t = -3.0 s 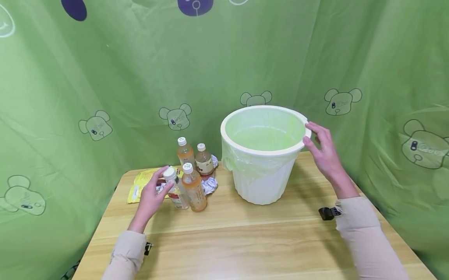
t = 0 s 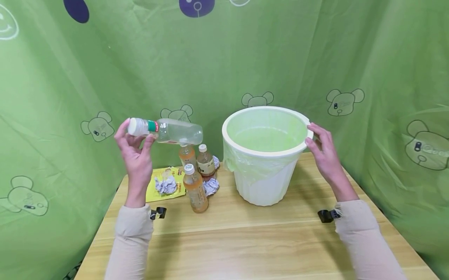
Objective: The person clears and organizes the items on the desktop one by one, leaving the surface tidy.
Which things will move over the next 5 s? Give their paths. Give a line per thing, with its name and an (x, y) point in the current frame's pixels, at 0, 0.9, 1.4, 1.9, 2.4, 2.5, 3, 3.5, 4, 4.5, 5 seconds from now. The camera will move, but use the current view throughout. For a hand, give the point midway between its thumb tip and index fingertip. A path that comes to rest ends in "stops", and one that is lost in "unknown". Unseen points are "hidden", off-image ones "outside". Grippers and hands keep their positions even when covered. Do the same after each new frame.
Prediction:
clear plastic water bottle: (168, 131) (199, 120) (216, 119) (232, 123) (243, 129) (244, 130) (275, 150) hidden hidden hidden hidden
left hand: (153, 127) (183, 118) (200, 116) (218, 119) (230, 123) (233, 124) (240, 127) (237, 127) (211, 136) (192, 169) (202, 179)

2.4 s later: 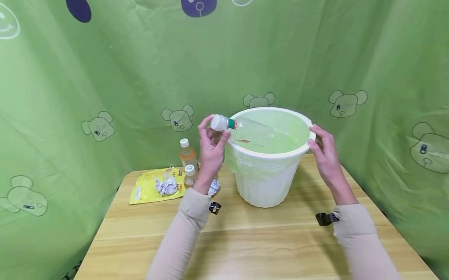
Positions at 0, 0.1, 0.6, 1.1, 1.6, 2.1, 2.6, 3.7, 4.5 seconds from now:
clear plastic water bottle: (244, 130) (245, 131) (277, 151) hidden hidden hidden hidden hidden hidden
orange-labeled drink bottle: (192, 183) (192, 183) (192, 183) (192, 183) (192, 183) (192, 183) (192, 183) (194, 185) (183, 163)
left hand: (232, 124) (234, 125) (242, 127) (239, 127) (212, 137) (193, 170) (202, 180) (201, 178) (182, 163)

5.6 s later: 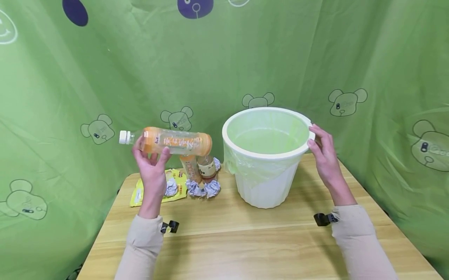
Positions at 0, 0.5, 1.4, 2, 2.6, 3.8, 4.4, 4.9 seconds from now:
orange-labeled drink bottle: (169, 142) (190, 131) (223, 131) (241, 135) hidden hidden hidden hidden
left hand: (169, 141) (185, 130) (219, 129) (231, 132) (233, 133) (192, 140) (193, 156) (199, 158)

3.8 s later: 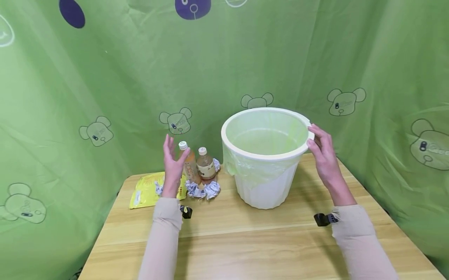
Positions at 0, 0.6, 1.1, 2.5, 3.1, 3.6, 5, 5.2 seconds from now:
orange-labeled drink bottle: (189, 164) (189, 164) (190, 162) (178, 150) (175, 141) (172, 133) (195, 123) (201, 123)
left hand: (191, 141) (192, 157) (199, 159) (185, 146) (180, 139) (172, 133) (192, 123) (199, 123)

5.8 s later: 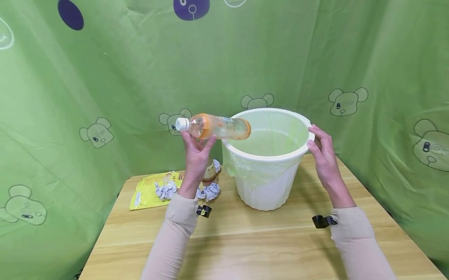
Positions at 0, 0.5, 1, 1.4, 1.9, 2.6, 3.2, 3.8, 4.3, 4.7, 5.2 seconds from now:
orange-labeled drink bottle: (215, 127) (229, 130) (252, 151) stops
brown tea bottle with cream label: (209, 170) (209, 170) (209, 170) (209, 170) (209, 170) (205, 167) (205, 166) (206, 164) (203, 152) (196, 141) (191, 133)
left hand: (215, 126) (229, 130) (232, 133) (231, 132) (213, 133) (214, 158) (216, 161) (216, 157) (210, 146) (203, 138) (198, 132)

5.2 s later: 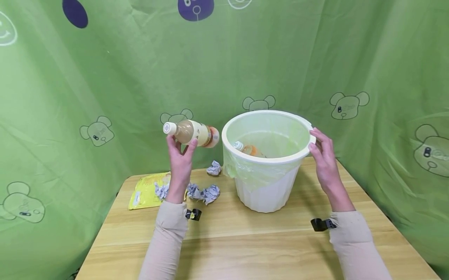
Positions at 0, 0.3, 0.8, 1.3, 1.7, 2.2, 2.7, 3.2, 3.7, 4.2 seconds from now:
brown tea bottle with cream label: (193, 133) (192, 128) (192, 126) (198, 124) (210, 126) (223, 129) (229, 132) (253, 150) stops
left hand: (199, 132) (198, 129) (196, 127) (202, 125) (213, 127) (227, 130) (233, 133) (238, 136) (238, 137) (228, 138)

